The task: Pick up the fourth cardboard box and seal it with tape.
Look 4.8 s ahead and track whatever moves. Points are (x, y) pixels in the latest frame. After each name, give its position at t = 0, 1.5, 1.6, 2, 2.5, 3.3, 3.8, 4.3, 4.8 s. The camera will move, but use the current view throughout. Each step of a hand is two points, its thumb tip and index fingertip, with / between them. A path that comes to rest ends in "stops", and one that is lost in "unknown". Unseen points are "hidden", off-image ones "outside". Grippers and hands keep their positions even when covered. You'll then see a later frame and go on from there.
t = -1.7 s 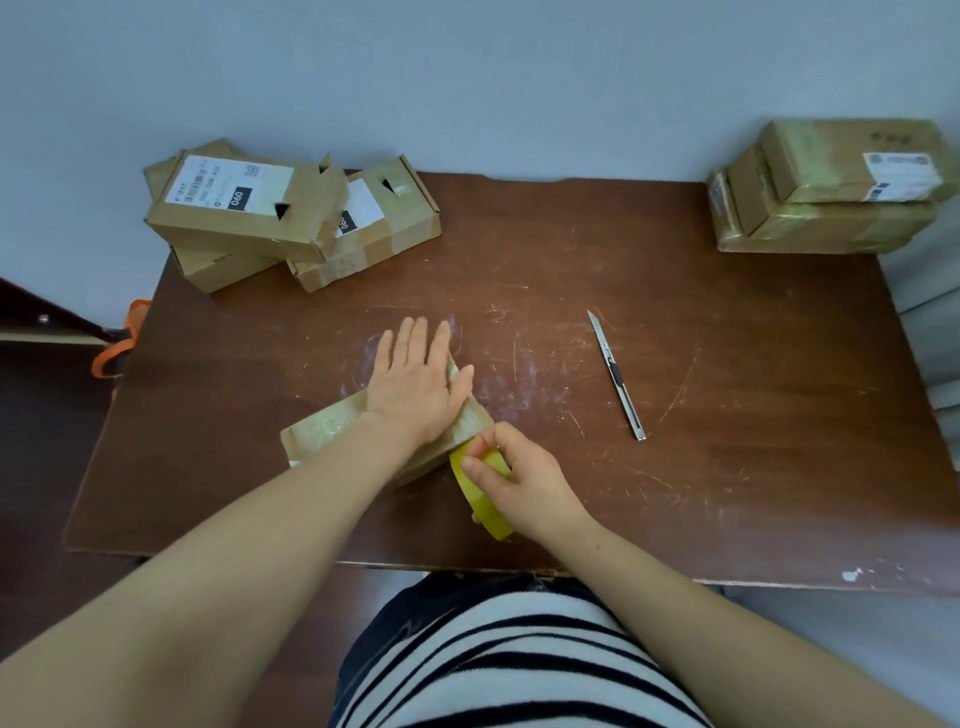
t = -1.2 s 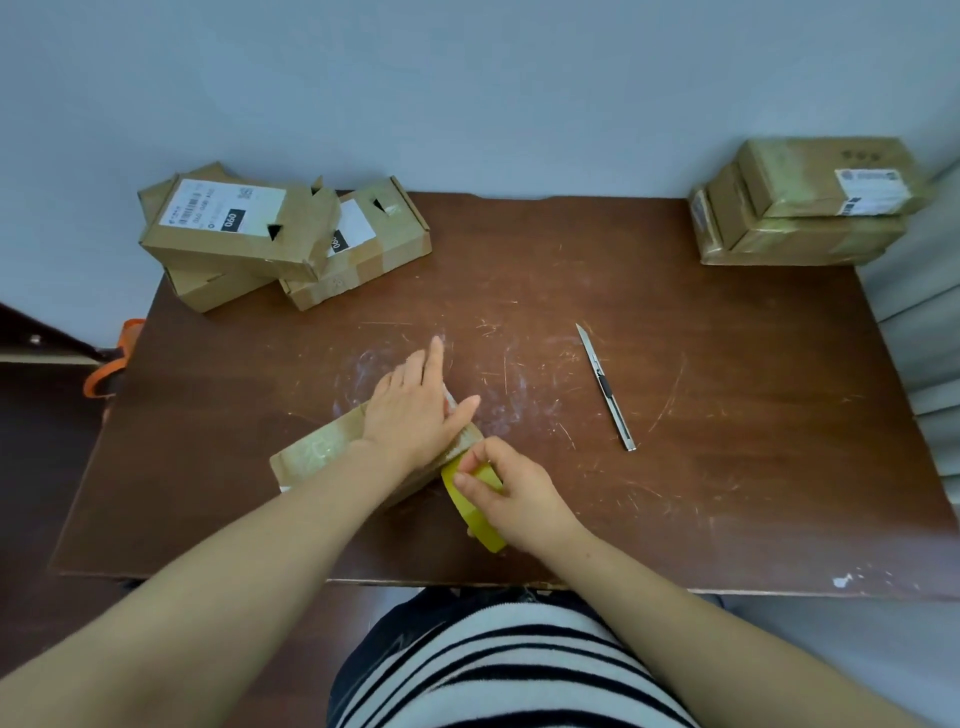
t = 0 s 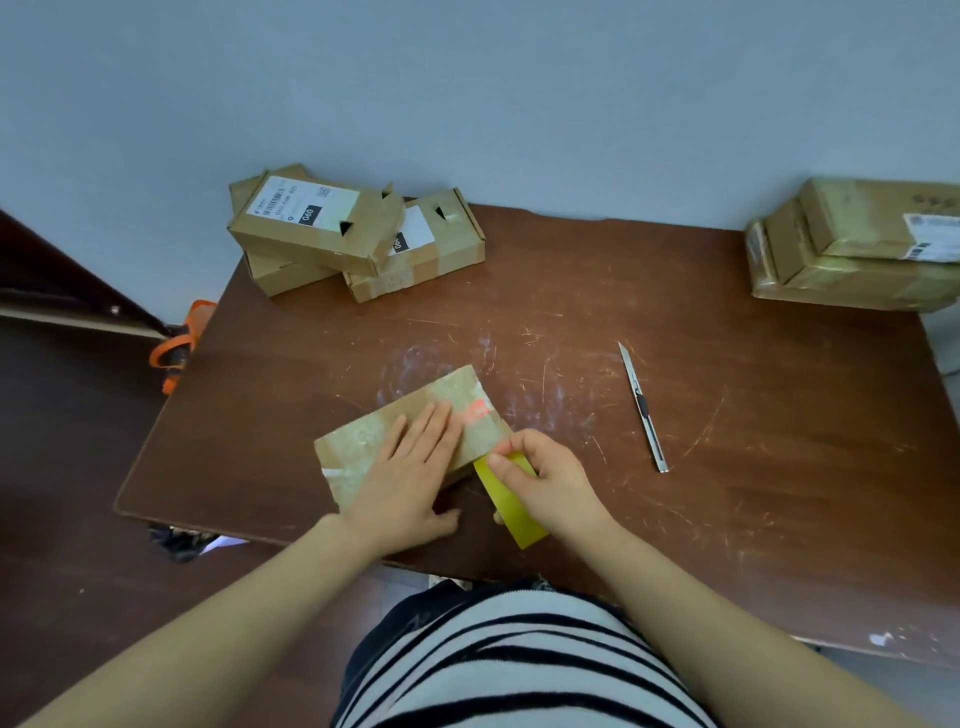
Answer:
small cardboard box with red sticker: (411, 435) (378, 414) (377, 415) (374, 415) (372, 404) (397, 462) (389, 433) (401, 427) (398, 429)
yellow packing tape roll: (513, 500) (480, 470) (477, 465) (480, 456) (474, 459) (469, 421) (447, 403) (501, 501) (500, 497)
left hand: (457, 526)/(454, 417) (438, 422)/(401, 353) (430, 431)/(401, 348) (497, 365)/(470, 314) (459, 345)/(442, 302) (423, 402)/(411, 364) (466, 449)/(403, 353) (469, 450)/(408, 353) (464, 398)/(427, 331)
right hand: (488, 458)/(496, 461) (452, 427)/(450, 436) (450, 423)/(447, 432) (447, 415)/(447, 402) (463, 431)/(444, 428) (451, 402)/(447, 366) (435, 382)/(415, 343) (481, 455)/(466, 450) (474, 451)/(480, 451)

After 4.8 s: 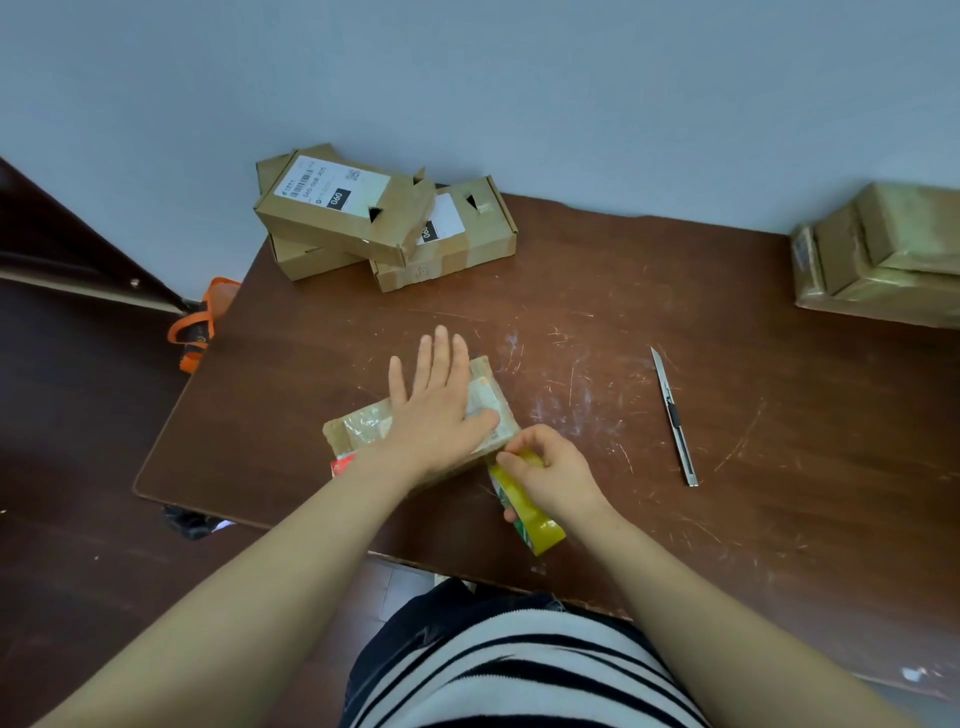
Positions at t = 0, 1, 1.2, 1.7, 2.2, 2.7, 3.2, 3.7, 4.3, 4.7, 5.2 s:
small cardboard box with red sticker: (423, 428) (426, 429) (416, 424) (413, 441) (417, 425) (411, 431) (408, 429) (397, 429) (402, 416) (406, 417) (400, 425)
yellow packing tape roll: (526, 504) (535, 495) (523, 470) (484, 388) (535, 482) (517, 463) (514, 459) (454, 386) (500, 479) (515, 515) (513, 504)
left hand: (493, 399)/(457, 328) (472, 524)/(457, 394) (452, 520)/(438, 390) (516, 444)/(462, 375) (487, 412)/(437, 336) (504, 373)/(483, 307) (465, 425)/(459, 350) (462, 465)/(407, 344) (450, 457)/(411, 344) (451, 461)/(418, 345) (499, 399)/(480, 344)
right hand: (501, 456)/(507, 456) (522, 447)/(534, 439) (512, 428)/(519, 409) (473, 349)/(471, 315) (513, 428)/(500, 437) (500, 409)/(487, 419) (511, 430)/(505, 411) (426, 336)/(436, 322) (481, 447)/(463, 431) (493, 463)/(481, 469) (491, 452)/(480, 450)

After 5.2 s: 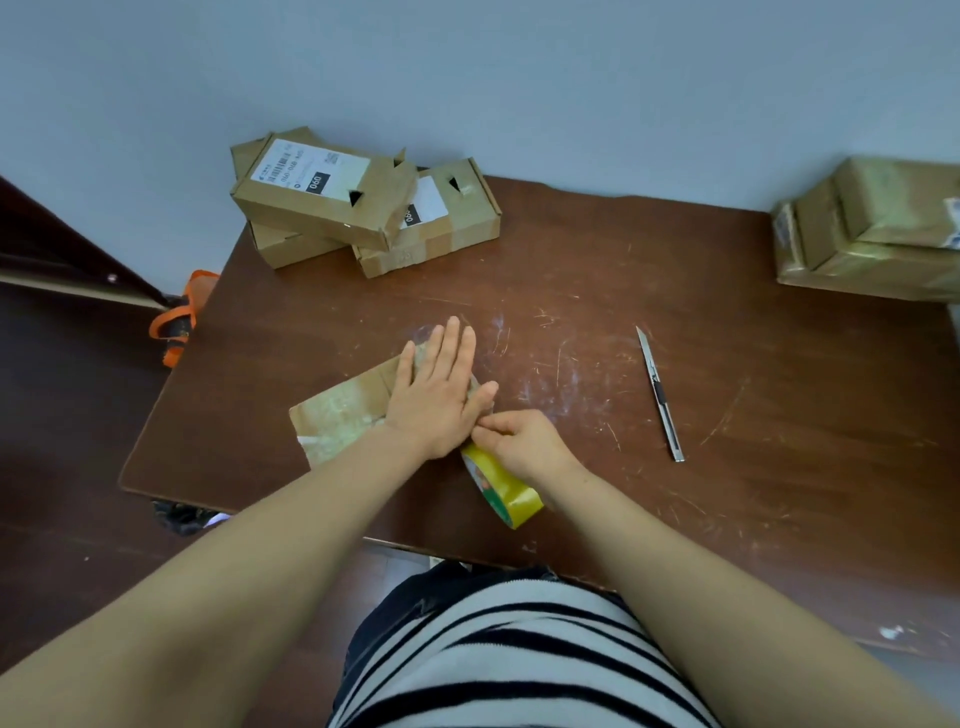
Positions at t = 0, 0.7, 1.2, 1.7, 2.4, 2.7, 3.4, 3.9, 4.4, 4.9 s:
small cardboard box with red sticker: (387, 410) (385, 429) (399, 407) (395, 386) (393, 404) (393, 399) (395, 366) stops
yellow packing tape roll: (502, 483) (485, 434) (506, 458) (496, 444) (440, 354) (445, 360) (464, 463) (449, 459) (447, 451) (449, 471)
silver utility knife: (660, 393) (660, 393) (660, 393) (660, 393) (660, 393) (660, 393) (660, 393) (660, 393) (643, 362) (444, 351)
left hand: (486, 380)/(465, 326) (442, 464)/(423, 359) (446, 410)/(423, 312) (452, 387)/(451, 334) (460, 432)/(394, 331) (454, 423)/(397, 328) (403, 399)/(422, 368) (455, 416)/(448, 414) (450, 396)/(441, 399) (453, 408)/(446, 398)
right hand: (479, 433)/(469, 431) (461, 368)/(458, 349) (491, 404)/(474, 401) (479, 406)/(468, 399) (428, 333)/(428, 291) (433, 343)/(439, 314) (465, 490)/(456, 486) (573, 427)/(554, 410) (637, 378)/(635, 375) (449, 385)/(447, 369)

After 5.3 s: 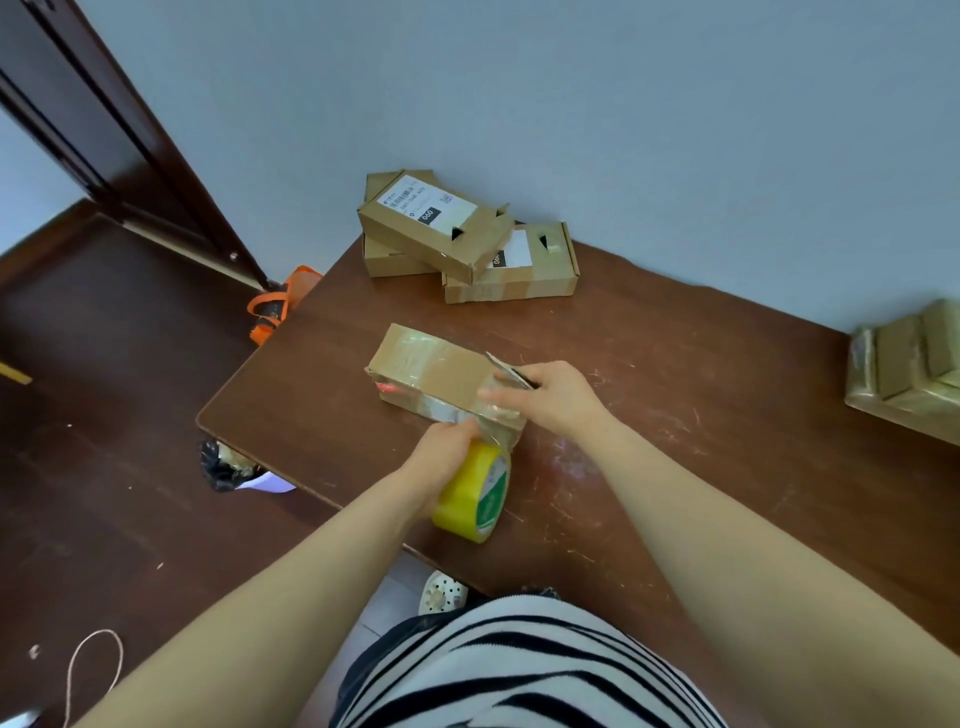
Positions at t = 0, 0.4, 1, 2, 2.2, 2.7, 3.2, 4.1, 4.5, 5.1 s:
small cardboard box with red sticker: (449, 384) (452, 381) (452, 381) (452, 381) (445, 380) (443, 380) (444, 382) (479, 393) (544, 400) (540, 397)
yellow packing tape roll: (473, 489) (471, 482) (465, 481) (461, 475) (458, 479) (420, 495) (419, 491) (438, 467) (474, 452) (476, 447)
silver utility knife: (518, 375) (541, 405) (534, 426) (585, 485) stops
left hand: (486, 430)/(491, 437) (477, 423)/(482, 435) (478, 417)/(479, 434) (474, 412)/(474, 423) (471, 416)/(482, 421) (452, 433)/(437, 447) (443, 425)/(430, 440) (450, 395)/(438, 412) (478, 381)/(484, 399) (479, 395)/(482, 365)
right hand: (479, 383)/(488, 393) (538, 404)/(541, 427) (570, 424)/(562, 441) (556, 397)/(543, 383) (483, 395)/(474, 350) (470, 406)/(475, 357) (477, 422)/(485, 385) (513, 409)/(502, 360) (566, 374)/(558, 378) (500, 393)/(507, 380)

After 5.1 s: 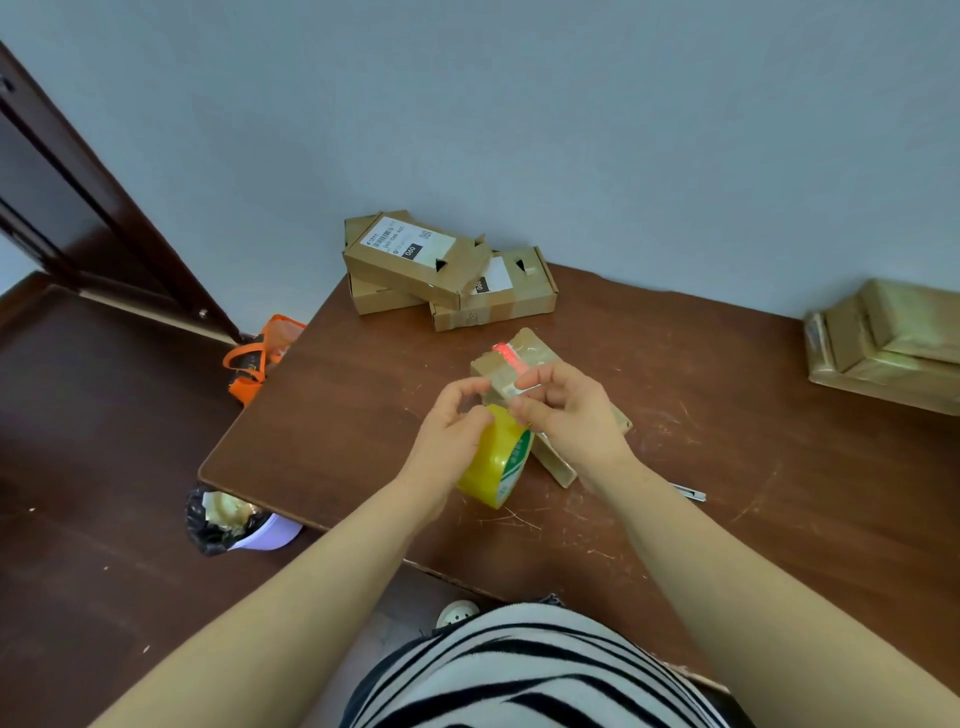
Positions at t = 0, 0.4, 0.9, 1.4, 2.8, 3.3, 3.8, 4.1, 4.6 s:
small cardboard box with red sticker: (549, 402) (549, 402) (542, 402) (527, 395) (483, 389) stops
yellow packing tape roll: (495, 456) (488, 460) (451, 447) (413, 433) (458, 439) (448, 464) (435, 444) (440, 437) (439, 431)
left hand: (491, 408)/(489, 380) (480, 399)/(482, 420) (430, 384)/(439, 402) (375, 375)/(386, 387) (429, 382)/(443, 395) (427, 406)/(430, 432) (423, 326)/(427, 348) (426, 328)/(429, 347) (431, 340)/(430, 362)
right hand: (511, 402)/(518, 389) (506, 409)/(509, 393) (546, 468)/(588, 373) (579, 388)/(537, 412) (625, 447)/(623, 442) (431, 472)/(457, 486) (417, 419)/(432, 440) (426, 402)/(436, 423) (427, 393)/(434, 421)

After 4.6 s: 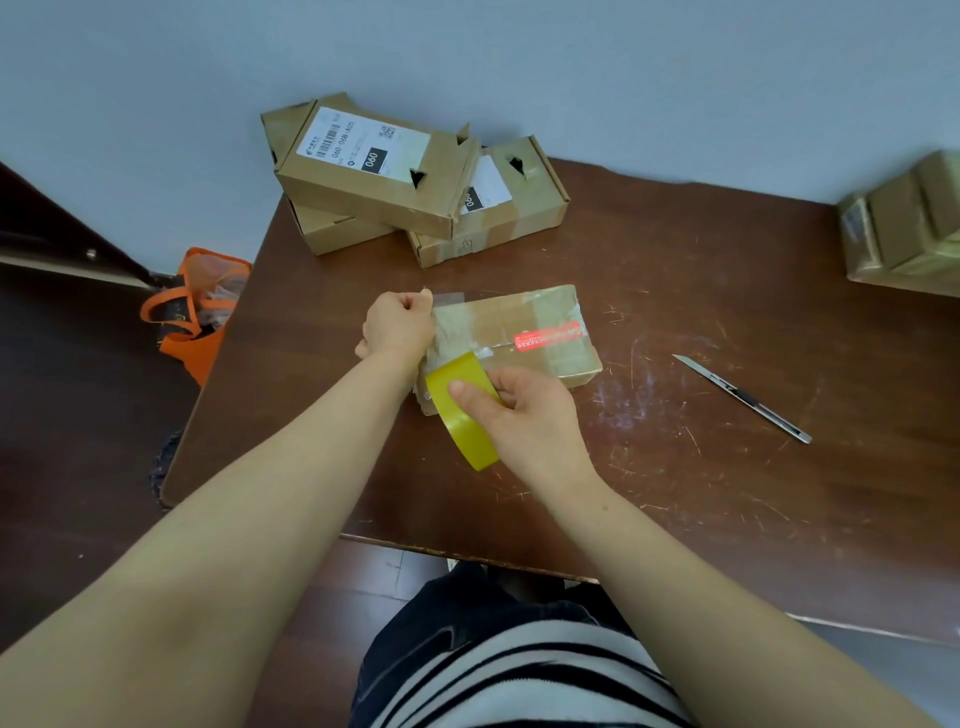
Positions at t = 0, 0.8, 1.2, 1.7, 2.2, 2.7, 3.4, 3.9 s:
small cardboard box with red sticker: (509, 344) (509, 344) (511, 345) (513, 347) (507, 347) (505, 346) (509, 346) (500, 318)
yellow packing tape roll: (465, 410) (467, 412) (467, 413) (489, 488) (489, 510) (485, 500) (493, 488) (468, 388)
left hand: (425, 286)/(428, 315) (436, 291)/(448, 266) (460, 436)/(454, 295) (463, 404)/(458, 290) (464, 372)/(462, 286) (514, 341)/(460, 280) (450, 422)/(440, 309) (453, 415)/(418, 296)
right hand: (456, 378)/(467, 409) (457, 376)/(452, 410) (460, 372)/(449, 415) (479, 426)/(470, 478) (460, 441)/(468, 473) (459, 438)/(469, 472) (491, 471)/(480, 469) (461, 346)/(447, 373)

